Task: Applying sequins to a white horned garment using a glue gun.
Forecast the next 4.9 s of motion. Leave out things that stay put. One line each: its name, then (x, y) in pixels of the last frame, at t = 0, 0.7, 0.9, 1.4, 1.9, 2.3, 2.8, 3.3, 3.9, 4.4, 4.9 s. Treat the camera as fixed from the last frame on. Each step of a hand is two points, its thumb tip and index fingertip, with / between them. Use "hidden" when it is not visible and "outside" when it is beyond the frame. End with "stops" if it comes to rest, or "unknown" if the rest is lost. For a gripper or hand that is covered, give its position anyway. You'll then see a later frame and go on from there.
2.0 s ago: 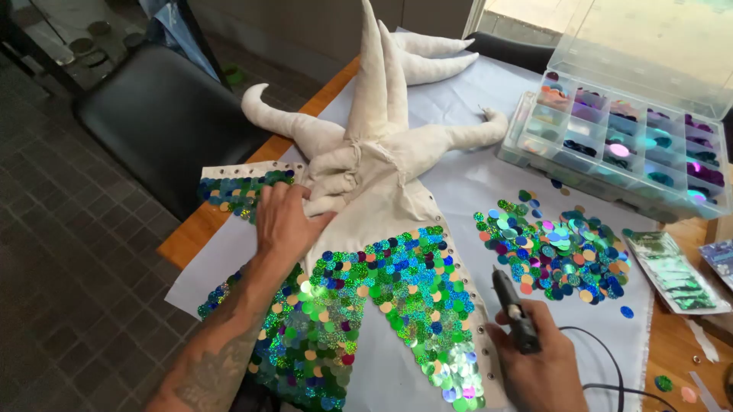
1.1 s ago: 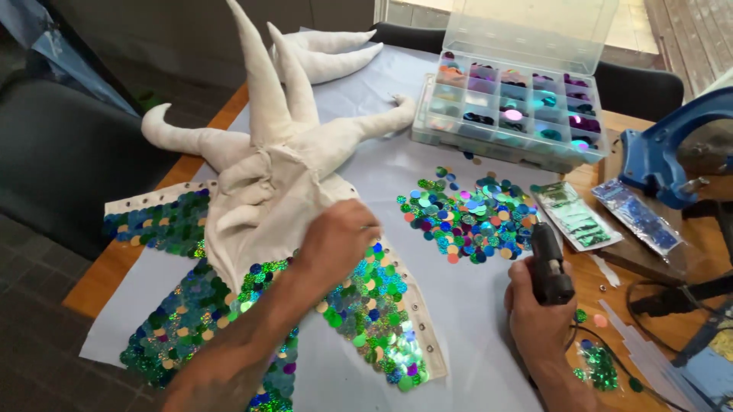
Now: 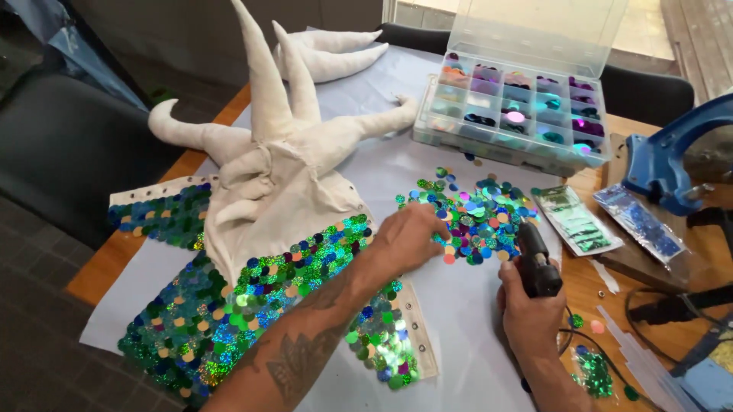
black glue gun: (537, 263) (535, 263) (532, 263) (505, 258) (361, 254) (331, 233) (324, 218) (326, 240) (323, 233) (304, 226) (303, 227)
small teal sequin: hidden (437, 219) (435, 223) (355, 235) (279, 256) (271, 255) (293, 254) (278, 256) (261, 258) (286, 244) (285, 244)
left hand: (440, 247)/(446, 236) (431, 233)/(437, 215) (425, 230)/(431, 216) (346, 243)/(353, 234) (273, 254)/(274, 256) (259, 252)/(266, 259) (281, 254)/(291, 258) (271, 264)/(281, 285) (257, 258)/(261, 260) (277, 246)/(272, 244) (278, 244)/(273, 243)
right hand: (506, 263)/(517, 265) (504, 264)/(515, 266) (503, 264)/(513, 266) (474, 261)/(483, 254) (344, 271)/(356, 287) (320, 244)/(334, 269) (291, 257)/(302, 232) (295, 267)/(305, 242) (304, 253)/(322, 253) (289, 233)/(315, 245) (288, 235)/(302, 235)

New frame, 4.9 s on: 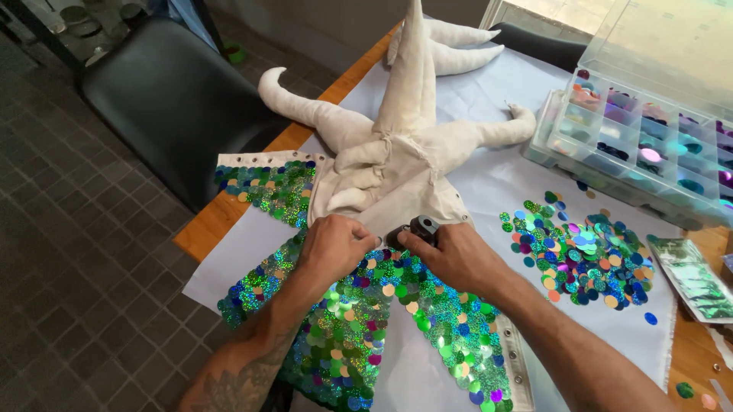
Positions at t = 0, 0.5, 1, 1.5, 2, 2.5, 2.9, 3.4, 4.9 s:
black glue gun: (417, 232) (422, 236) (439, 239) (444, 245) (446, 251) (491, 268) (500, 274) (442, 252) (440, 239)
left hand: (376, 241)/(367, 237) (379, 241)/(371, 238) (377, 241)/(372, 240) (384, 242)/(373, 244) (381, 249)/(366, 247) (361, 261)/(383, 251) (357, 265)/(383, 253) (328, 239)/(335, 248) (366, 242)/(366, 237)
right hand: (403, 238)/(411, 240) (409, 240)/(429, 262) (430, 238)/(449, 277) (435, 244)/(453, 279) (437, 253)/(455, 286) (494, 271)/(485, 305) (504, 277)/(485, 304) (432, 259)/(447, 282) (433, 239)/(444, 279)

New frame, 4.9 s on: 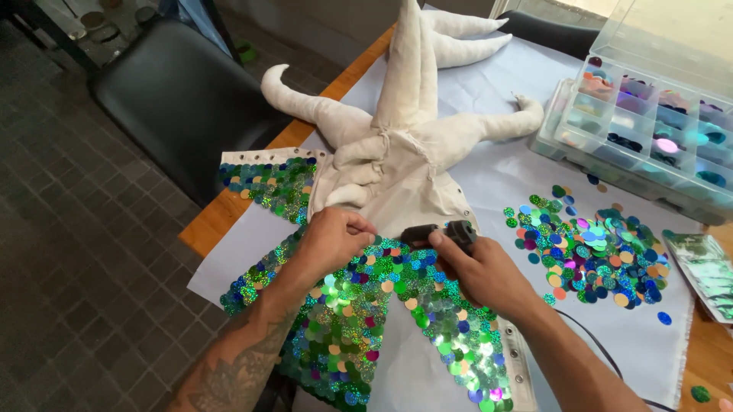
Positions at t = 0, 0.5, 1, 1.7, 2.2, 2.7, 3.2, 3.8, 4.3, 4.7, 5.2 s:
black glue gun: (444, 235) (468, 253) (477, 259) (521, 287) (579, 319) (571, 318) (564, 323) (602, 348) (607, 350) (590, 341) (525, 290)
left hand: (371, 238)/(371, 233) (373, 234)/(373, 233) (376, 235)/(377, 238) (349, 245)/(371, 242) (348, 248)/(373, 243) (339, 246)/(370, 241) (349, 241)/(373, 224) (445, 296)/(448, 295) (116, 287)/(111, 274) (200, 270)/(192, 264) (352, 216)/(325, 197)
right hand: (437, 234)/(449, 275) (466, 251)/(469, 296) (473, 259)/(472, 302) (533, 286)/(502, 306) (604, 324)/(545, 317) (592, 327)/(540, 325) (578, 332)/(530, 322) (630, 370)/(576, 348) (618, 362)/(581, 342) (554, 359)/(555, 321) (501, 310)/(501, 284)

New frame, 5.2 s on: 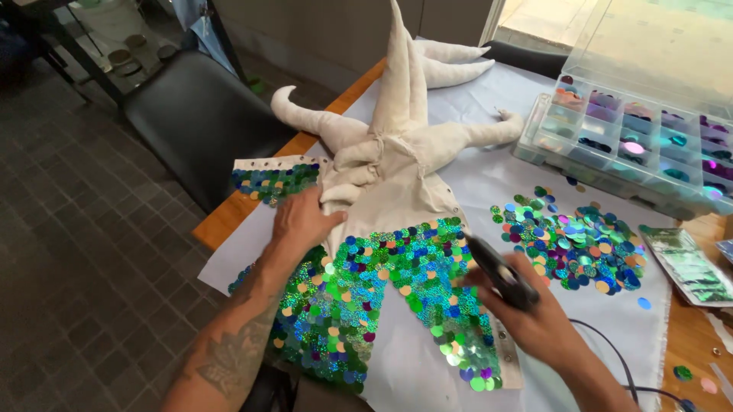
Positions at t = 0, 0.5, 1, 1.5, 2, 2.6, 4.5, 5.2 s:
black glue gun: (502, 275) (449, 224) (474, 232) (520, 312) (528, 314) (546, 313) (549, 309) (553, 313)
left hand: (347, 217)/(322, 201) (339, 221)/(322, 215) (336, 230)/(318, 221) (358, 258)/(375, 241) (353, 260)/(369, 238) (420, 263)/(421, 255) unknown
right hand: (481, 294)/(480, 271) (436, 241)/(448, 224) (456, 247)/(463, 229) (502, 317)/(516, 294) (504, 317)/(522, 293) (512, 312)/(532, 295) (519, 304)/(537, 288) (519, 305)/(537, 289)

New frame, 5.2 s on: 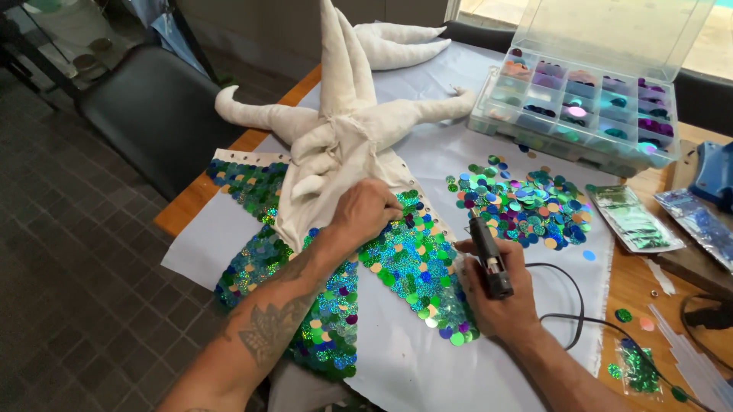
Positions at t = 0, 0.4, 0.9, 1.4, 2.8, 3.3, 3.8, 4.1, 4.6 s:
black glue gun: (489, 256) (488, 257) (492, 252) (489, 253) (644, 283) (644, 298) (630, 302) stops
left hand: (400, 216)/(398, 207) (404, 202)/(398, 201) (379, 163)/(377, 191) (392, 213)/(389, 206) unknown
right hand: (469, 259)/(484, 243) (466, 259)/(483, 243) (471, 255)/(487, 241) (469, 258)/(485, 242) (621, 275)/(667, 279) (618, 300)/(677, 308) (418, 270)/(420, 253) (370, 254)/(369, 237) (361, 233)/(365, 226)

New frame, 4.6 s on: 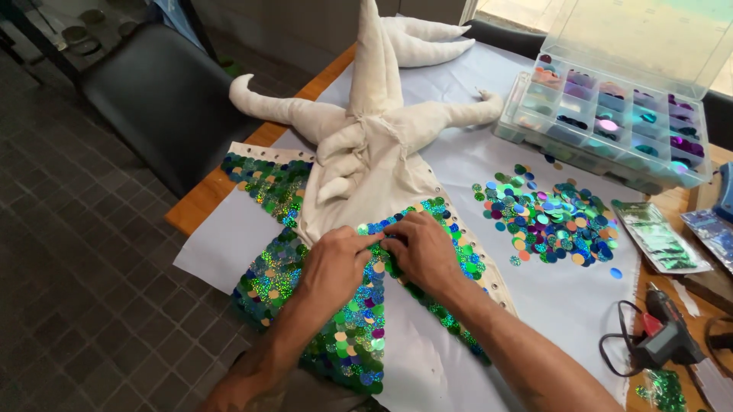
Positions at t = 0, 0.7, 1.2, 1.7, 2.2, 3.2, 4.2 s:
left hand: (369, 253)/(377, 236) (366, 253)/(379, 233) (368, 254)/(367, 253) (409, 372)/(406, 366) (383, 312)/(387, 308) (385, 320)/(389, 313) (389, 339)/(363, 371)
right hand: (386, 241)/(389, 234) (491, 192)/(489, 202) (423, 249)/(422, 246) (401, 260)/(401, 261) (457, 244)/(458, 259) (415, 293)/(408, 285) (561, 218)/(555, 241)

